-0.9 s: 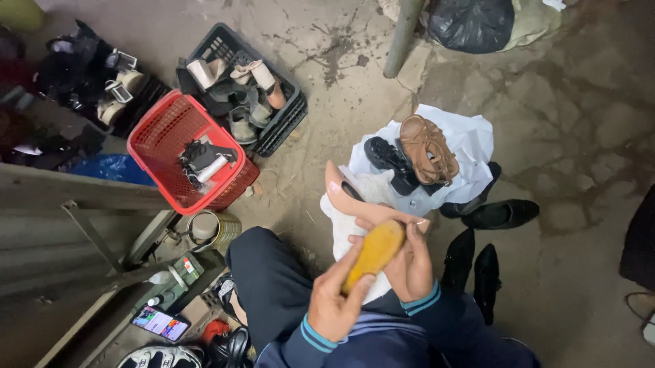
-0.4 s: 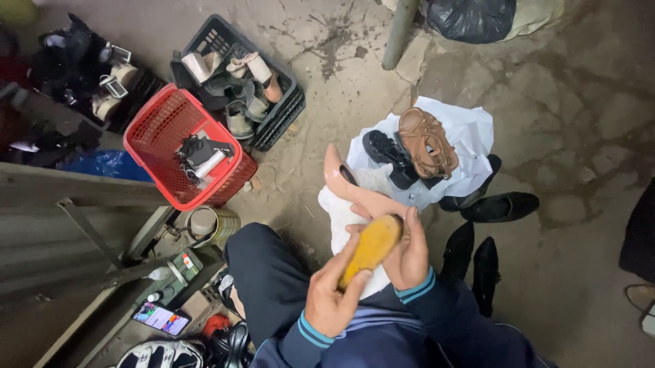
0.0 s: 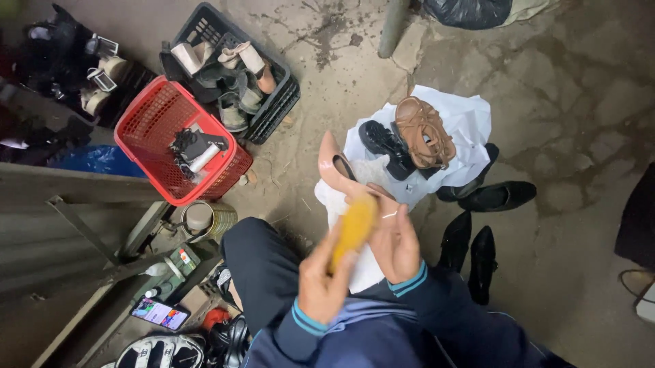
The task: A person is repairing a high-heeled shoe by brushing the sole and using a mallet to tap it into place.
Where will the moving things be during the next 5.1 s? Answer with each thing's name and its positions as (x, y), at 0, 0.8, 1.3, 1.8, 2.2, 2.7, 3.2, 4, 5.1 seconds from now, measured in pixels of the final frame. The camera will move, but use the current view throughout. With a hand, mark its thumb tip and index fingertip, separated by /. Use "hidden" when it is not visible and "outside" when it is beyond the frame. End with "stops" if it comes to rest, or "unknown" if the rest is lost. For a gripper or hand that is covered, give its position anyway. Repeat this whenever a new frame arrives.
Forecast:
glossy nude-pink high-heeled shoe: (353, 185) (356, 192) (360, 196) (359, 199) (359, 193) (367, 198) (358, 192) (318, 174) (366, 209)
yellow wooden shoe brush: (354, 228) (365, 230) (343, 213) (331, 207) (378, 230) (338, 201) (318, 190) (301, 183) (338, 204)
left hand: (351, 255)/(340, 222) (361, 256)/(348, 221) (341, 237)/(328, 205) (329, 231)/(316, 200) (368, 257)/(359, 225) (337, 226)/(324, 200) (310, 218)/(303, 191) (295, 211)/(285, 189) (333, 224)/(327, 201)
right hand: (407, 204)/(366, 185) (419, 207)/(370, 189) (414, 203)/(373, 184) (423, 202)/(376, 187) (428, 202)/(392, 184) (430, 196)/(382, 182) (418, 187)/(372, 177) (366, 163)/(332, 163) (362, 277)/(379, 194)

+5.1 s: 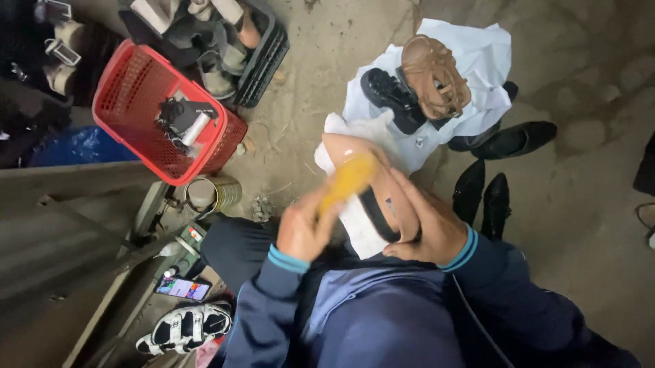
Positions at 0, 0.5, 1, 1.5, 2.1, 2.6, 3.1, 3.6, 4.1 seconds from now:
glossy nude-pink high-heeled shoe: (381, 184) (369, 193) (378, 227) (383, 173) (418, 143) (366, 146) (387, 123) (371, 182) (456, 68)
yellow wooden shoe brush: (349, 181) (351, 208) (357, 236) (366, 208) (398, 188) (352, 167) (359, 221) (354, 198) (232, 219)
left hand: (346, 204)/(337, 178) (347, 230)/(339, 203) (349, 265)/(347, 226) (363, 228)/(355, 201) (387, 215)/(385, 187) (349, 194)/(345, 169) (357, 243)/(347, 213) (352, 225)/(335, 197) (241, 239)/(224, 226)
right hand: (380, 255)/(394, 166) (359, 274)/(373, 200) (361, 313)/(378, 248) (390, 234)/(419, 182) (437, 163)/(428, 156) (390, 157)/(380, 148) (413, 138)/(408, 130) (392, 180)/(389, 168) (477, 80)/(470, 80)

